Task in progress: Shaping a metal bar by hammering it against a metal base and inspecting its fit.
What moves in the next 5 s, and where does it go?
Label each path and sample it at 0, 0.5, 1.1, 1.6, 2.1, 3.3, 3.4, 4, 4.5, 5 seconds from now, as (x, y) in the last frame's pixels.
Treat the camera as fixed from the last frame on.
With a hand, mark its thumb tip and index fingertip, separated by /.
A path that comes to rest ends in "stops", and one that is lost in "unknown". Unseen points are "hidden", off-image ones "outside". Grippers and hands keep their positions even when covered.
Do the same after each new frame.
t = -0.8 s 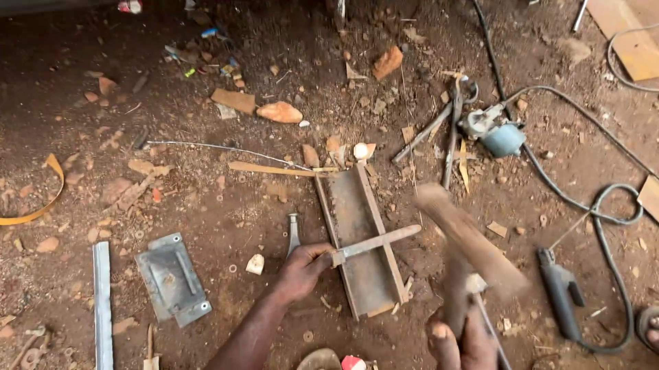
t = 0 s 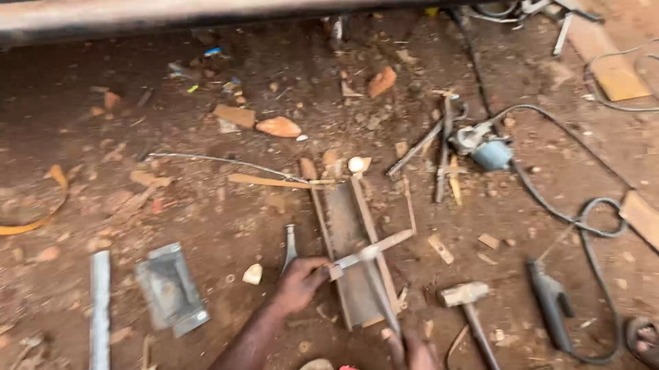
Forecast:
flat metal bar: (373, 251) (364, 250) (366, 249) (352, 249) (359, 245) (353, 291) (358, 290) (483, 251) (393, 252) (331, 244)
small metal-handled hammer: (379, 283) (401, 260) (421, 261) (389, 259) (413, 255) (430, 263) (432, 256) stops
left hand: (327, 269)/(334, 268) (333, 267)/(341, 270) (331, 264)/(338, 265) (328, 259)/(333, 265) (324, 262)/(331, 266) (345, 247)/(357, 268) (350, 242)/(365, 262) (341, 265)/(341, 279) (390, 250)/(362, 195) (350, 250)/(347, 212)
right hand: (389, 332)/(397, 319) (411, 323)/(408, 315) (399, 322)/(401, 315) (396, 317)/(396, 312) (396, 313)/(397, 308) (413, 309)/(422, 291) (393, 321)/(399, 303) (475, 292)/(468, 290) (483, 261)/(486, 244) (497, 168)/(470, 134)

